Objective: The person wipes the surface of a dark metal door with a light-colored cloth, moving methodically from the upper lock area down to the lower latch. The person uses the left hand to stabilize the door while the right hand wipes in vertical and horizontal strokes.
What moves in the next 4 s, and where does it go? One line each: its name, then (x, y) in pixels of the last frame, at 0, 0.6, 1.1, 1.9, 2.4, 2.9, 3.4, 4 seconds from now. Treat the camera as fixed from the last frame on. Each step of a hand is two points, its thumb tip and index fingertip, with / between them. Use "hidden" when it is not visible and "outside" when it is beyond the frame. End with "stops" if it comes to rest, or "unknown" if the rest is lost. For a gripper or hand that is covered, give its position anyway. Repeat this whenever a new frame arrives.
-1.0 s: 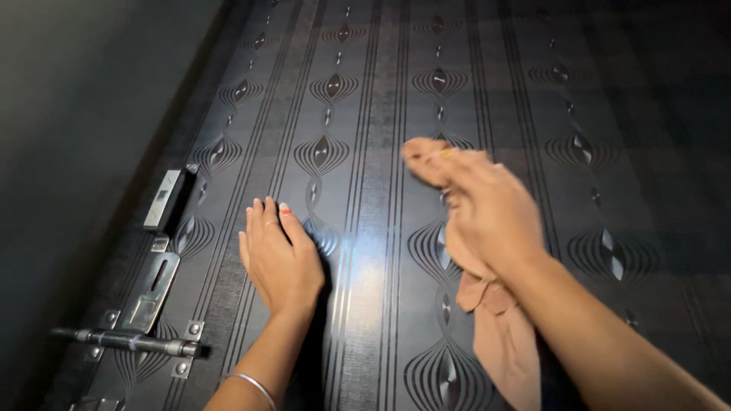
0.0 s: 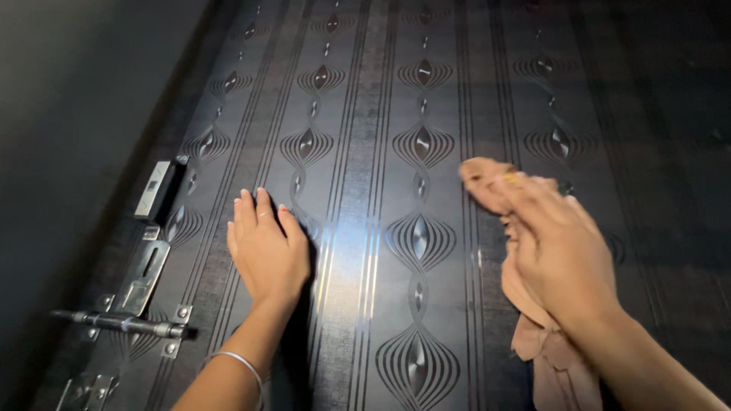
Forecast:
peach-colored cloth: (523, 268) (445, 340) (544, 324) (512, 396) (437, 345) (570, 383) (405, 394) outside
left hand: (284, 211)/(259, 190) (302, 237)/(277, 201) (302, 244)/(280, 208) (301, 246)/(280, 210) (305, 255)/(287, 217) (313, 328)/(301, 275) (323, 353)/(308, 296) (321, 357)/(307, 300)
right hand: (515, 224)/(494, 184) (445, 310)/(416, 267) (556, 283)/(549, 236) (510, 351)/(474, 300) (438, 303)/(417, 255) (578, 397)/(555, 341) (406, 388)/(380, 333) outside/(632, 375)

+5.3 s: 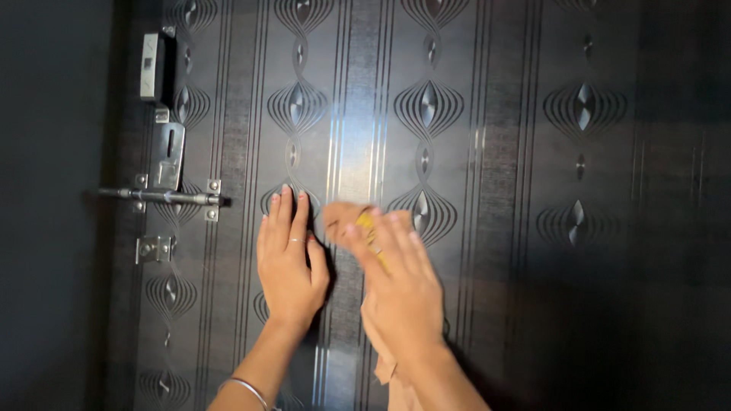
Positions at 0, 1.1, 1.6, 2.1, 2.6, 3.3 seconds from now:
peach-colored cloth: (377, 285) (384, 303) (511, 262) (418, 308) (490, 269) (447, 300)
left hand: (310, 238)/(300, 195) (310, 249)/(301, 204) stops
right hand: (377, 268)/(355, 227) (392, 281)/(363, 238) (525, 211)/(521, 172) (425, 289)/(416, 246) (504, 212)/(474, 189) (458, 271)/(452, 240)

